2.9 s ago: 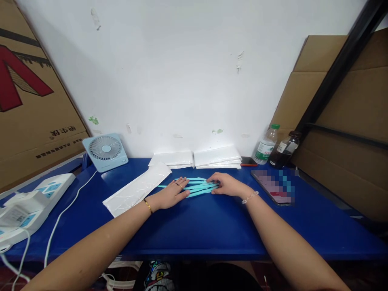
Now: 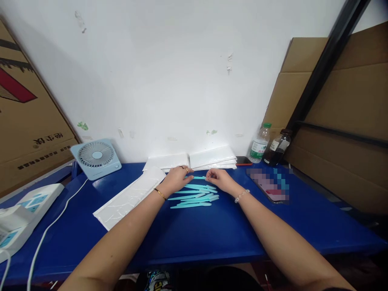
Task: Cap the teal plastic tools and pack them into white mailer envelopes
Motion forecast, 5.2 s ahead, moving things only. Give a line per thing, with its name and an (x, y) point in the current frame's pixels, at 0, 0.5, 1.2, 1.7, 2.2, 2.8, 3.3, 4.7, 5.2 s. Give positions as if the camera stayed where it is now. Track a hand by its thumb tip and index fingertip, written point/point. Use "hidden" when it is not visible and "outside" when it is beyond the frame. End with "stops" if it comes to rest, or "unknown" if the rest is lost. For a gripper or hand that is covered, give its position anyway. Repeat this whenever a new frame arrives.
left hand: (194, 177)/(195, 174) (189, 178)/(189, 181) (192, 183)/(191, 185) (186, 180)/(185, 178) (185, 179)/(184, 182) (186, 188)/(184, 189) (189, 200)/(187, 196) (194, 202)/(192, 200) (183, 183)/(183, 184)
right hand: (207, 179)/(208, 180) (211, 178)/(212, 179) (207, 184)/(209, 184) (211, 187)/(213, 185) (211, 181)/(214, 181) (208, 187)/(208, 188) (201, 195)/(201, 193) (210, 206)/(210, 200) (215, 183)/(215, 183)

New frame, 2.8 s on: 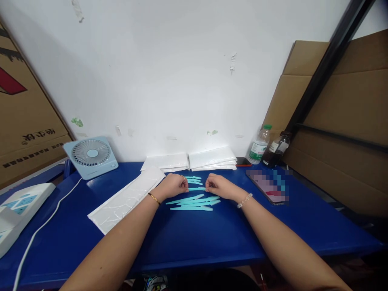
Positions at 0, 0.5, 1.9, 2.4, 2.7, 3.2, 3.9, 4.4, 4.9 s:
teal plastic tool: hidden (193, 212) (193, 212) (193, 212) (193, 212) (193, 212) (193, 212) (195, 215) (194, 192)
left hand: (187, 189)/(185, 190) (190, 201)/(187, 197) (195, 203)/(193, 201) (184, 184)/(183, 185) (193, 202)/(191, 197) (186, 186)/(186, 190) (197, 198)/(196, 199) (194, 212)/(195, 202) (194, 193)/(192, 194)
right hand: (209, 188)/(210, 189) (202, 196)/(202, 194) (211, 207)/(211, 202) (216, 184)/(216, 184) (211, 205)/(211, 202) (213, 187)/(213, 189) (209, 198)/(209, 199) (217, 184)/(213, 183) (209, 193)/(210, 195)

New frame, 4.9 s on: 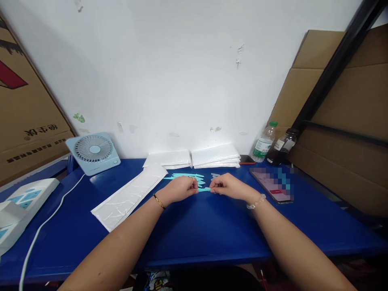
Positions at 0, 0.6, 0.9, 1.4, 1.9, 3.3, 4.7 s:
teal plastic tool: (198, 190) (194, 177) (195, 177) (198, 179) (201, 207) stops
left hand: (197, 191)/(195, 192) (197, 175)/(196, 183) (197, 176)/(195, 183) (199, 179)/(196, 187) (195, 191)/(194, 189) (200, 192)/(198, 194) (189, 180)/(188, 183)
right hand: (212, 191)/(213, 193) (219, 170)/(217, 170) (218, 171)/(216, 171) (214, 173)/(213, 175) (224, 186)/(223, 187) (215, 191)/(214, 192) (217, 179)/(214, 179)

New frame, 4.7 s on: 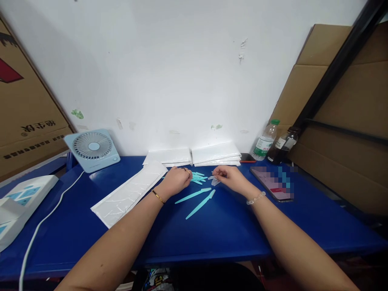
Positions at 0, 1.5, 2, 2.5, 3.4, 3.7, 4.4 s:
right hand: (217, 177)/(214, 177) (220, 183)/(218, 184) (212, 177)/(213, 175) (211, 172)/(213, 175) (214, 180)/(211, 180) (213, 179)/(213, 181) (212, 173)/(213, 173)

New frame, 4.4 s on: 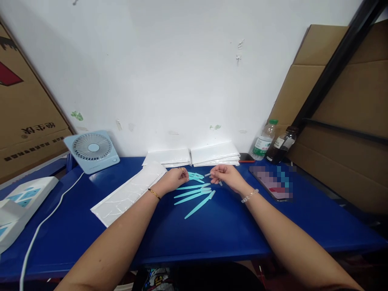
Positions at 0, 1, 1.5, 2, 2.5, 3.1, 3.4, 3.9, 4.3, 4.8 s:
left hand: (189, 179)/(187, 180) (189, 179)/(190, 177) (189, 177)/(189, 179) (193, 175)/(192, 176) (195, 179)/(195, 179) (174, 176)/(172, 177) (178, 172)/(179, 175) (193, 178)/(188, 184) (192, 179)/(188, 181) (192, 180)/(190, 180)
right hand: (211, 173)/(212, 173) (219, 180)/(222, 182) (215, 174)/(215, 171) (213, 174)/(216, 175) (209, 180)/(210, 180) (216, 178)/(214, 179) (213, 175)/(213, 177) (210, 175)/(209, 172) (210, 176)/(208, 174) (207, 179)/(206, 176)

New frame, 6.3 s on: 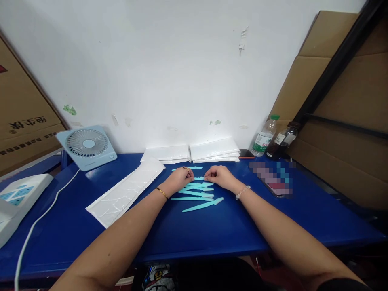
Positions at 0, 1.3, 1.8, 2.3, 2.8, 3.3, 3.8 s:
white mailer envelope: (125, 192) (125, 192) (125, 192) (125, 192) (125, 192) (125, 192) (138, 172)
bunch of teal plastic tools: (195, 192) (198, 191) (200, 188) (196, 188) (197, 180) (198, 181) (218, 165)
left hand: (194, 178)/(193, 178) (202, 183)/(199, 174) (197, 196)/(197, 188) (195, 189)/(196, 185) (197, 182)/(193, 180) (185, 184)/(173, 155) (164, 171)/(163, 162)
right hand: (206, 177)/(206, 176) (209, 175)/(210, 175) (205, 195)/(200, 187) (205, 188)/(200, 183) (209, 165)/(204, 155) (209, 182)/(208, 180) (221, 170)/(221, 169)

